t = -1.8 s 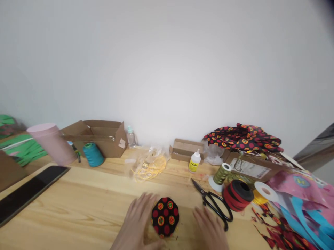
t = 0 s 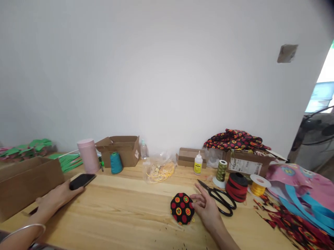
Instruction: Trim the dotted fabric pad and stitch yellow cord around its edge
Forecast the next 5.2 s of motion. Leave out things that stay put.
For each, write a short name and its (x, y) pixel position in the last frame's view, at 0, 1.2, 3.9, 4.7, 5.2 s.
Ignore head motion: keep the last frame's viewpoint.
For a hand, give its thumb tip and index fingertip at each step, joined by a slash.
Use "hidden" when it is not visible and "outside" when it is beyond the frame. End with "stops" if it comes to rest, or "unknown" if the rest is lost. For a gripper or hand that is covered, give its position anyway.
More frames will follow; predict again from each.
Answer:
white spool of yellow cord: (258, 186) (258, 186) (261, 176) (301, 172) (279, 193)
right hand: (193, 201)/(195, 182) (200, 192)/(208, 179) (257, 174)/(257, 169) (308, 171)/(288, 155) unknown

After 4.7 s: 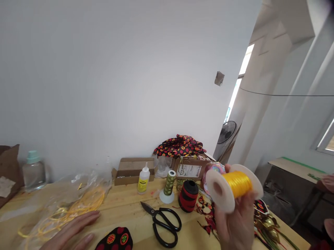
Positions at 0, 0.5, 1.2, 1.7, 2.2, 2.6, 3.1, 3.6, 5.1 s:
white spool of yellow cord: (235, 186) (218, 210) (198, 240) (203, 243) stops
yellow cord strand: hidden hidden outside outside outside outside outside outside (141, 233)

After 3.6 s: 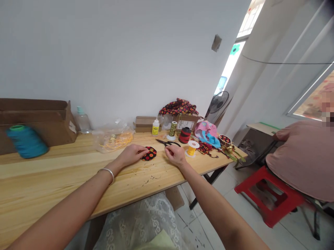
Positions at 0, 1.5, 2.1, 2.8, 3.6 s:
yellow cord strand: (157, 152) (160, 142) (151, 143) (147, 148) (160, 146)
left hand: (150, 152)/(151, 153) (142, 145)/(141, 155) (134, 140)/(136, 145) (146, 150)/(148, 151) (145, 159)/(144, 142)
right hand: (167, 149)/(164, 150) (177, 139)/(173, 140) (191, 144)/(189, 137) (151, 146)/(150, 150) (159, 138)/(156, 142)

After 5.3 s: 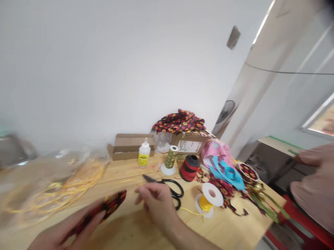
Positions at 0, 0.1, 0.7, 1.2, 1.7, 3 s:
black dotted round fabric pad: hidden (101, 209) (108, 227) (109, 228) (110, 229) outside
yellow cord strand: (185, 210) (184, 212) (127, 208) (127, 209) (126, 209) (132, 243)
right hand: (141, 188)/(134, 199) (141, 194)/(135, 205) (130, 219)/(130, 235) (128, 222)/(128, 237) (128, 220)/(129, 237) (151, 186)/(147, 188)

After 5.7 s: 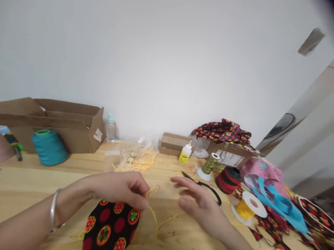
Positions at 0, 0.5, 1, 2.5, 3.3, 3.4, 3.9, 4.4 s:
black dotted round fabric pad: (111, 226) (116, 219) (132, 221) (153, 219) (160, 222) stops
yellow cord strand: (153, 214) (156, 192) (152, 198) (171, 190) (169, 188) (167, 188) (161, 189) (168, 192)
left hand: (146, 206)/(141, 218) (141, 205)/(136, 214) (150, 191)/(147, 201) (162, 189)/(163, 196) (169, 199)/(167, 199) (170, 199)/(168, 199) (170, 198)/(171, 192) (170, 198)/(172, 189)
right hand: (182, 199)/(175, 183) (172, 185)/(168, 194) (155, 214)/(163, 230) (183, 192)/(183, 199) (175, 182)/(176, 181) (173, 185)/(175, 184) (167, 195)/(162, 194) (174, 182)/(166, 191)

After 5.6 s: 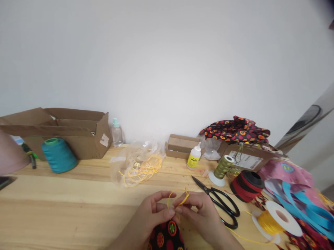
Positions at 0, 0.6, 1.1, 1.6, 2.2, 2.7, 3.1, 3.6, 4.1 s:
black dotted round fabric pad: (166, 237) (150, 241) (142, 231) (160, 228) outside (96, 237) (100, 230) (107, 215) (85, 206)
yellow cord strand: (182, 201) (172, 223) (175, 220) (169, 218) (186, 205) (156, 221) (153, 209) (149, 219) (148, 221)
left hand: (177, 209)/(176, 197) (175, 206)/(181, 211) (162, 184)/(165, 193) (154, 178)/(155, 185) (178, 238)/(183, 214) (135, 229)/(143, 229) (114, 224)/(132, 195) (115, 218)/(131, 208) (123, 222)/(134, 215)
right hand: (175, 208)/(170, 208) (189, 225)/(184, 227) outside unknown

